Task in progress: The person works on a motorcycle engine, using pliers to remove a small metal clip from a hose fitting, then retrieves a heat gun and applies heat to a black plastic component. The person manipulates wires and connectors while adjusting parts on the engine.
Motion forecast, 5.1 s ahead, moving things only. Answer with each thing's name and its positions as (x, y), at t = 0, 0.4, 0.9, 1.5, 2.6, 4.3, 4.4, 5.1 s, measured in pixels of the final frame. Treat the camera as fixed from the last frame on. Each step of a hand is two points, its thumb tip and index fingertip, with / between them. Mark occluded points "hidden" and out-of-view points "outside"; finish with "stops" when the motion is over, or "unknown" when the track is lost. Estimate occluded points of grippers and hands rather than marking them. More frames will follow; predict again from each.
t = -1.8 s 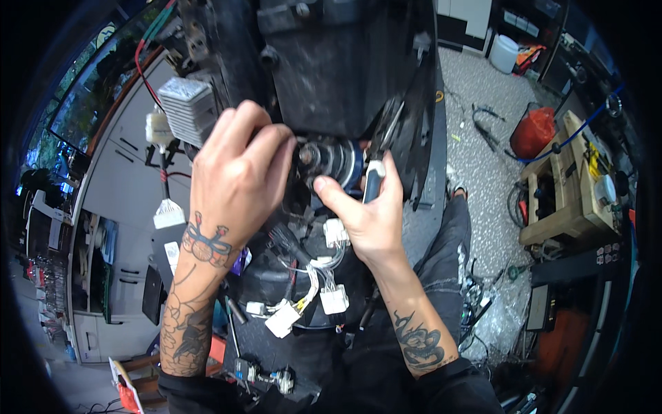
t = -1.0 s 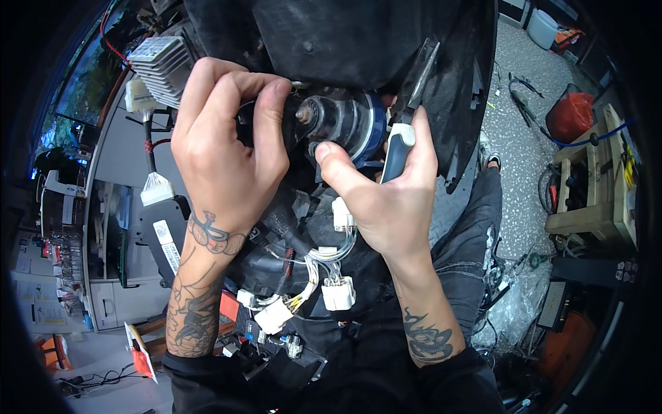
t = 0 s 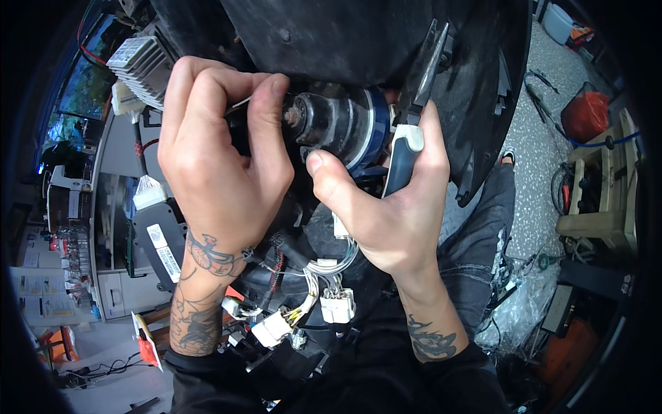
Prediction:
needle-nose pliers with blue-grey handles: (411, 115) (409, 117) (411, 118) (407, 111) (349, 199) (407, 347) (365, 384) (352, 163)
thin white wire: (243, 102) (242, 105) (241, 107) (261, 88) (261, 88) hidden hidden hidden
left hand: (270, 84)/(256, 92) (258, 85)/(250, 76) (268, 86)/(260, 89) (286, 191)/(258, 114) (298, 190)/(309, 110) (308, 167)/(280, 84) (288, 111)/(267, 69) (289, 83)/(277, 87)
right hand: (313, 165)/(360, 101) (313, 158)/(349, 109) (318, 160)/(354, 103) (326, 142)/(354, 106) (413, 216)/(452, 171) (479, 322)/(527, 286) (442, 282)/(477, 226) (351, 142)/(384, 104)

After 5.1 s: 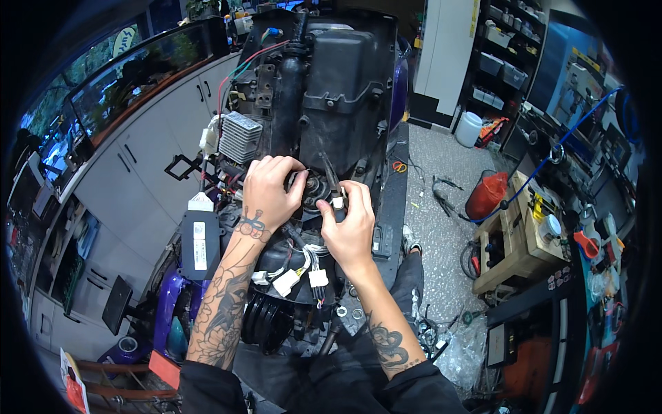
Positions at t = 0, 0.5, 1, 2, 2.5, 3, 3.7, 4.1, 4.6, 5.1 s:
needle-nose pliers with blue-grey handles: (336, 194) (322, 190) (381, 286) (369, 303) stops
black control module with white label: (200, 244) (200, 244) (200, 244) (154, 261) (171, 250) (227, 253) hidden hidden (205, 244) (205, 244)
left hand: (302, 172)/(298, 172) (302, 175)/(295, 162) (255, 270)/(250, 254) (151, 284)/(150, 279) (184, 281)/(172, 281) (233, 291)/(222, 262) (201, 213)/(184, 194) (230, 151)/(223, 145) (451, 360)/(449, 362) (467, 265)/(459, 263)
right hand: (323, 203)/(340, 186) (326, 200)/(335, 183) (382, 268)/(379, 273) (342, 292)/(348, 291) (336, 286)/(336, 282) (359, 282)/(356, 284) (390, 42)/(383, 20) (376, 79)/(358, 55) (350, 94)/(335, 81) (334, 81)/(336, 85)

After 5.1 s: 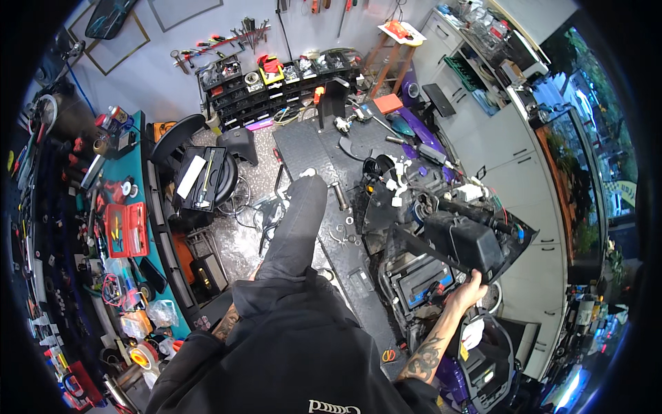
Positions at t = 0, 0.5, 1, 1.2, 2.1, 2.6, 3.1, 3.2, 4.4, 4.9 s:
left hand: (312, 270)/(315, 273) (197, 260)/(203, 255) (228, 265)/(230, 268) (230, 188)/(230, 193) (221, 111)/(221, 112) (206, 89)/(206, 89) (209, 93)/(210, 95) (208, 90)/(209, 92) (205, 104)/(204, 107) (225, 27)/(226, 20)
right hand: (474, 265)/(472, 270) (475, 267)/(474, 269) (483, 274)/(481, 278) (468, 252)/(474, 258) (300, 186)/(303, 193) (304, 196)/(305, 202) (290, 189)/(293, 197) (290, 177)/(291, 184) (305, 128)/(303, 133) (226, 19)/(231, 11)

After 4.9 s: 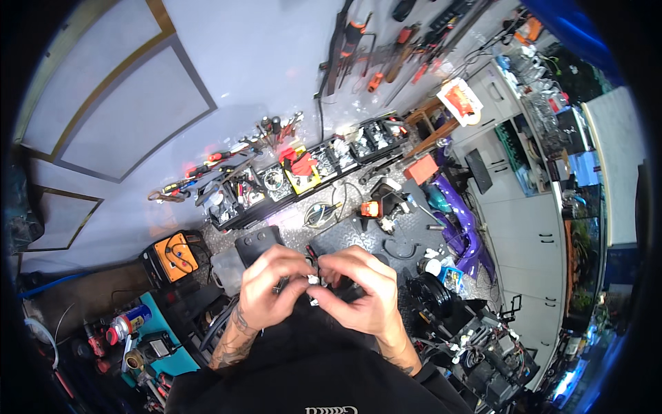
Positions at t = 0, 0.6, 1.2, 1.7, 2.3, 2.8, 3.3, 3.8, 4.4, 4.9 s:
small silver screws: (313, 280) (399, 347) (398, 290) (395, 300) hidden hidden hidden hidden hidden hidden
red and black cordless drill: (472, 393) (472, 393) (472, 393) (472, 393) hidden hidden (474, 380) outside outside (521, 352)
left hand: (305, 276)/(305, 268) (381, 339)/(390, 324) (397, 289)/(404, 284) (400, 299)/(402, 296) (422, 245)/(419, 249) (403, 267)/(402, 271) (421, 305)/(419, 308) (350, 285)/(348, 288) (394, 264)/(393, 264) (340, 193)/(332, 196)
right hand: (314, 285)/(319, 263) (388, 351)/(409, 338) (391, 324)/(393, 318) (385, 324)/(386, 319) (361, 389)/(362, 385) (422, 389)/(421, 388) (457, 371)/(463, 376) outside outside (445, 333)/(451, 330)

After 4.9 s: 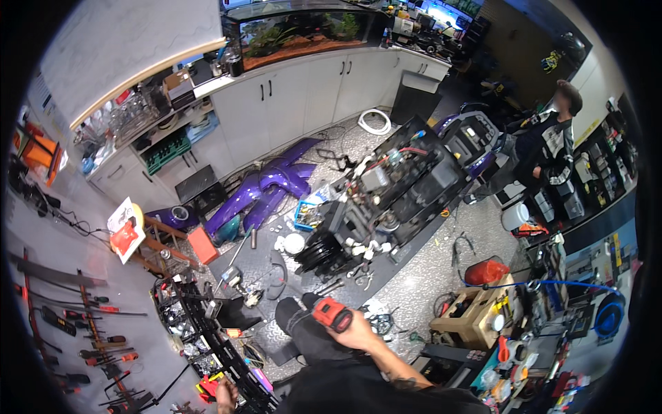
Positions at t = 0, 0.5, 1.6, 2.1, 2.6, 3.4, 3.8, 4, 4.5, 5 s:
red and black cordless drill: (330, 313) (385, 253) (293, 151) (331, 156) (341, 127) (370, 75) (382, 82) (391, 80) (397, 124) (402, 150)
left hand: (221, 376)/(224, 385) (225, 296)/(240, 306) (212, 178)/(222, 185) (226, 145)/(235, 150) (280, 87)/(281, 89) (296, 89)/(293, 89) (342, 86)/(341, 89) (356, 95)/(356, 98) (368, 110)/(368, 113) (399, 153)/(401, 156)
right hand: (325, 329)/(326, 312) (358, 305)/(361, 294) (271, 207)/(280, 201) (318, 196)/(321, 189) (321, 157)/(327, 155) (347, 83)/(353, 110) (373, 86)/(373, 104) (384, 85)/(388, 99) (394, 125)/(400, 135) (401, 149)/(408, 158)

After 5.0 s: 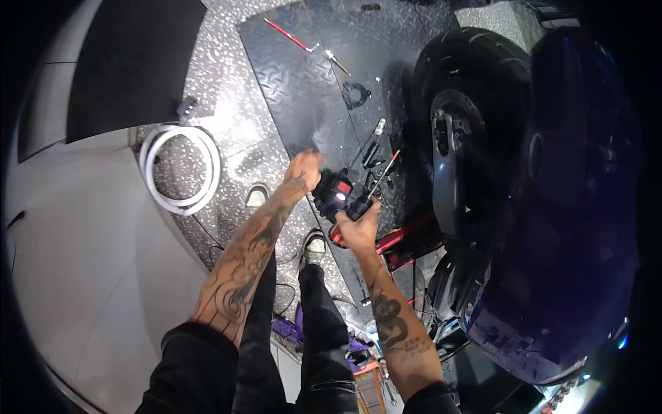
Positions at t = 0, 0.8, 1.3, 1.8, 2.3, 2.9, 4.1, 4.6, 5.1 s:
left hand: (308, 172)/(314, 162) (202, 352)/(209, 348) (164, 367)/(167, 355) (66, 360)/(54, 342) unknown
right hand: (334, 210)/(360, 194) (235, 296)/(238, 274) unknown

